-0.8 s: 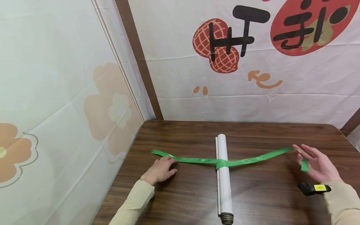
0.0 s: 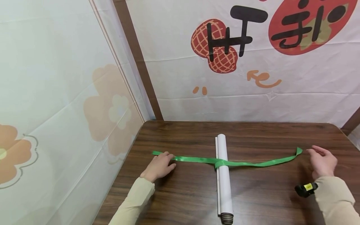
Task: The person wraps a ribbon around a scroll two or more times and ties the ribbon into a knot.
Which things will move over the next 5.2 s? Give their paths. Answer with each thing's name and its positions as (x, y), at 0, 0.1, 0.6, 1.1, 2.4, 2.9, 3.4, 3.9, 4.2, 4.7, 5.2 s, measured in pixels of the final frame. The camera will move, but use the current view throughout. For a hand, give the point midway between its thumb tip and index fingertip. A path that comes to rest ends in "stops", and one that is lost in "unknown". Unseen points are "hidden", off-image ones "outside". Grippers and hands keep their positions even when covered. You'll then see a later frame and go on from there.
left hand: (168, 161) (173, 160) (195, 159) (208, 157) (217, 159) (216, 154) (215, 154) (215, 159) stops

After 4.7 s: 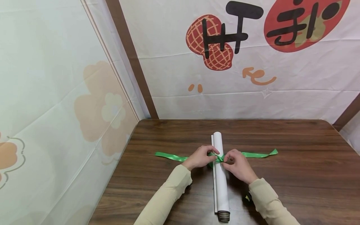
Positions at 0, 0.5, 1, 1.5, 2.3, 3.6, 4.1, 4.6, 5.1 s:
left hand: (210, 156) (211, 157) (206, 157) (202, 158) (191, 157) (176, 152) (172, 152) (170, 155) (170, 160)
right hand: (215, 164) (213, 163) (215, 164) (218, 165) (228, 167) (258, 179) (263, 169) (265, 173) (264, 173)

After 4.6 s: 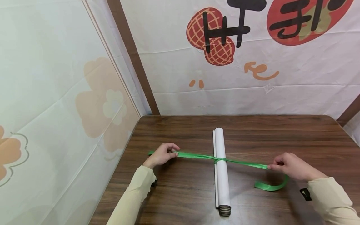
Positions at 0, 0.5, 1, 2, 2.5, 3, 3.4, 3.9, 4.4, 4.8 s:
left hand: (171, 152) (171, 156) (170, 156) (148, 157) (149, 148) (189, 154) (198, 156) (199, 163) (197, 167) (203, 166)
right hand: (266, 169) (266, 170) (265, 169) (275, 169) (275, 163) (241, 163) (227, 163) (225, 167) stops

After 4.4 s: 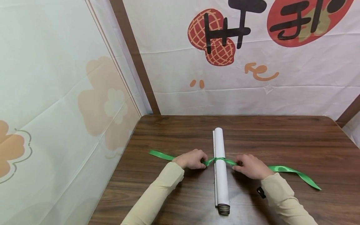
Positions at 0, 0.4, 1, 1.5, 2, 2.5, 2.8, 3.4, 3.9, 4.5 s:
left hand: (198, 167) (203, 165) (209, 158) (211, 157) (212, 155) (211, 156) (211, 156) (213, 156) (212, 155) (211, 154)
right hand: (226, 168) (227, 168) (227, 169) (229, 168) (230, 167) (230, 159) (228, 151) (217, 149) (218, 151) (214, 151)

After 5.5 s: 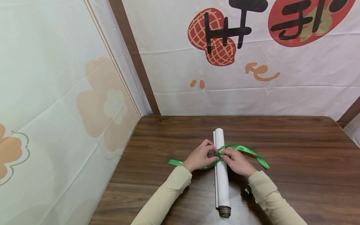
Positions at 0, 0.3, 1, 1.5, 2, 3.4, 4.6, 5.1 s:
green satin ribbon: (219, 154) (220, 155) (218, 154) (220, 155) (220, 157) (222, 161) (221, 162) (223, 159)
left hand: (210, 156) (207, 157) (198, 159) (194, 159) (190, 164) (205, 215) unknown
right hand: (212, 156) (214, 156) (215, 154) (216, 152) stops

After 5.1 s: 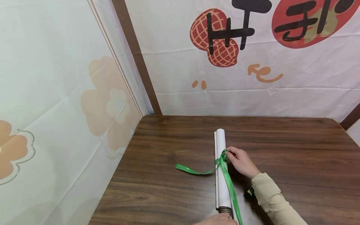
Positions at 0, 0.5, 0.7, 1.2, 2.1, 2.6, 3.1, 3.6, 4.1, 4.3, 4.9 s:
left hand: outside outside outside (214, 166) (215, 157) stops
right hand: (216, 153) (216, 154) (216, 155) (215, 157) (214, 158) (218, 156) (215, 175) (221, 170) (221, 170) (221, 166) (217, 161)

